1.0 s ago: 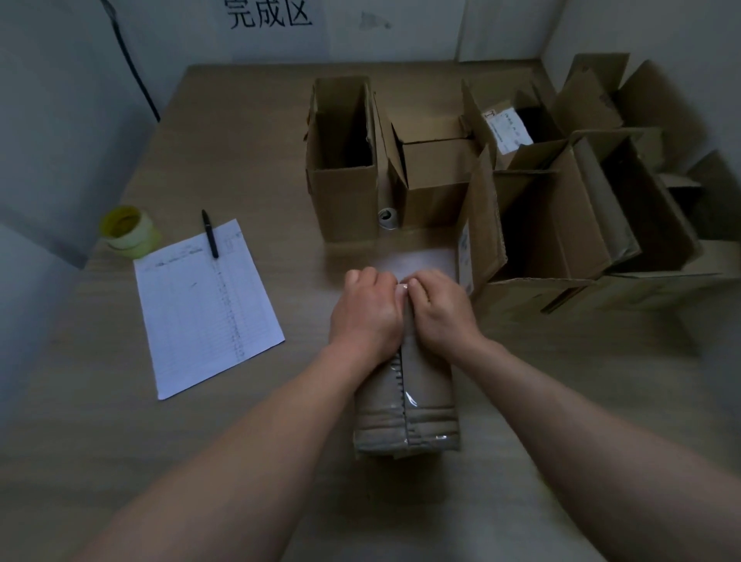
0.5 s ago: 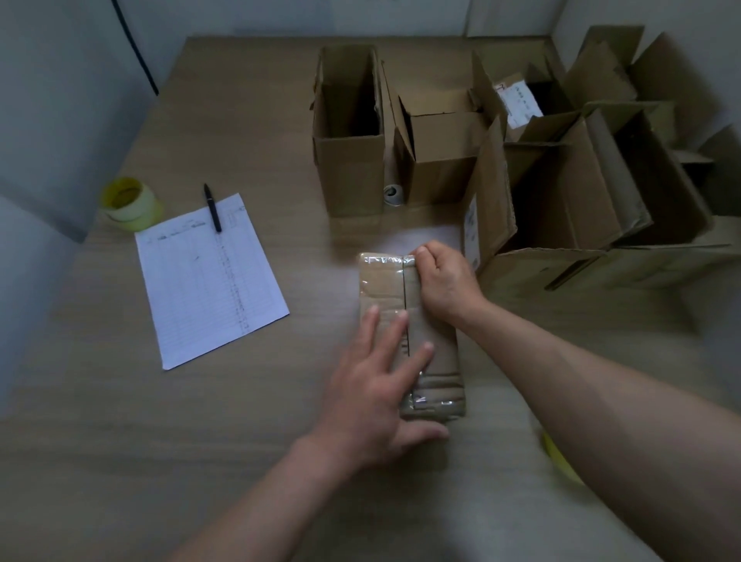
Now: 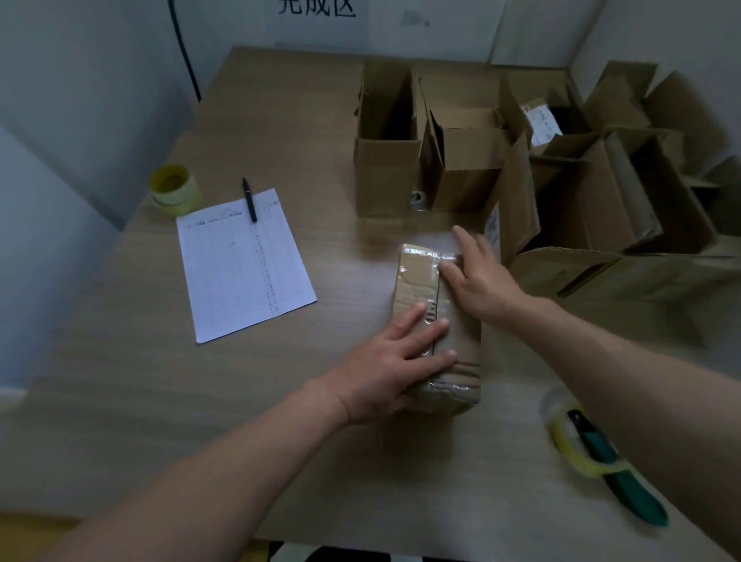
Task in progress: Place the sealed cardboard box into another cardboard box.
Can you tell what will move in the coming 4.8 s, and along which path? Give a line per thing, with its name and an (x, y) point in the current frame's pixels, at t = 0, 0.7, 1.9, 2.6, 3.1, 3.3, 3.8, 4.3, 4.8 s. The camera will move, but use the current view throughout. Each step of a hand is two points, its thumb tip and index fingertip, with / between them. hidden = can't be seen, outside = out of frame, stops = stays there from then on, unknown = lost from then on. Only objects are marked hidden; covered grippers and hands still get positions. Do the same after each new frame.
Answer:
left hand: (419, 393)/(448, 348) (435, 392)/(437, 333) (454, 385)/(426, 312) (427, 360)/(408, 309) (427, 361)/(401, 309) (428, 358)/(409, 308) (427, 354)/(414, 306) (429, 354)/(419, 315) (434, 354)/(416, 310)
right hand: (442, 259)/(450, 235) (454, 394)/(447, 335) (481, 356)/(485, 307) (393, 280)/(394, 241) (394, 239)/(400, 253) (376, 235)/(382, 236) (451, 292)/(469, 259) (464, 360)/(472, 312) (463, 357)/(459, 342)

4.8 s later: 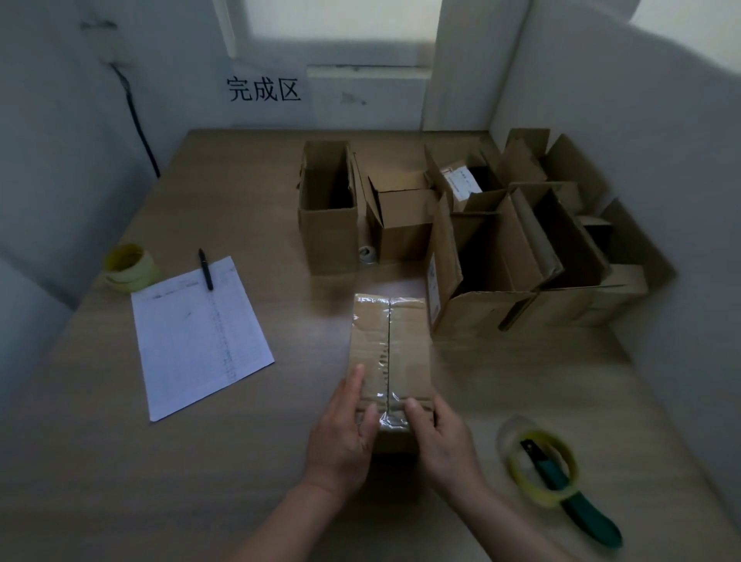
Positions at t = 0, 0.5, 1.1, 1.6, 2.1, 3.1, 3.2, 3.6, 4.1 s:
narrow cardboard box with taped bottom: (390, 371) (394, 373) (386, 373) (384, 373) (383, 370) (379, 271) (399, 284) (365, 313) (371, 307)
left hand: (377, 405)/(361, 363) (383, 402)/(364, 357) (386, 434)/(359, 369) (395, 439)/(367, 370) (384, 419)/(371, 373) (280, 256)/(341, 287) (301, 261)/(349, 310) (318, 320)/(329, 304) (384, 350)/(349, 294)
right hand: (408, 402)/(405, 388) (403, 392)/(408, 351) (376, 366)/(384, 316) (368, 319)/(380, 287) (399, 376)/(400, 347) (489, 227)/(450, 289) (491, 230)/(441, 283) (414, 304)/(391, 274) (368, 310)/(397, 277)

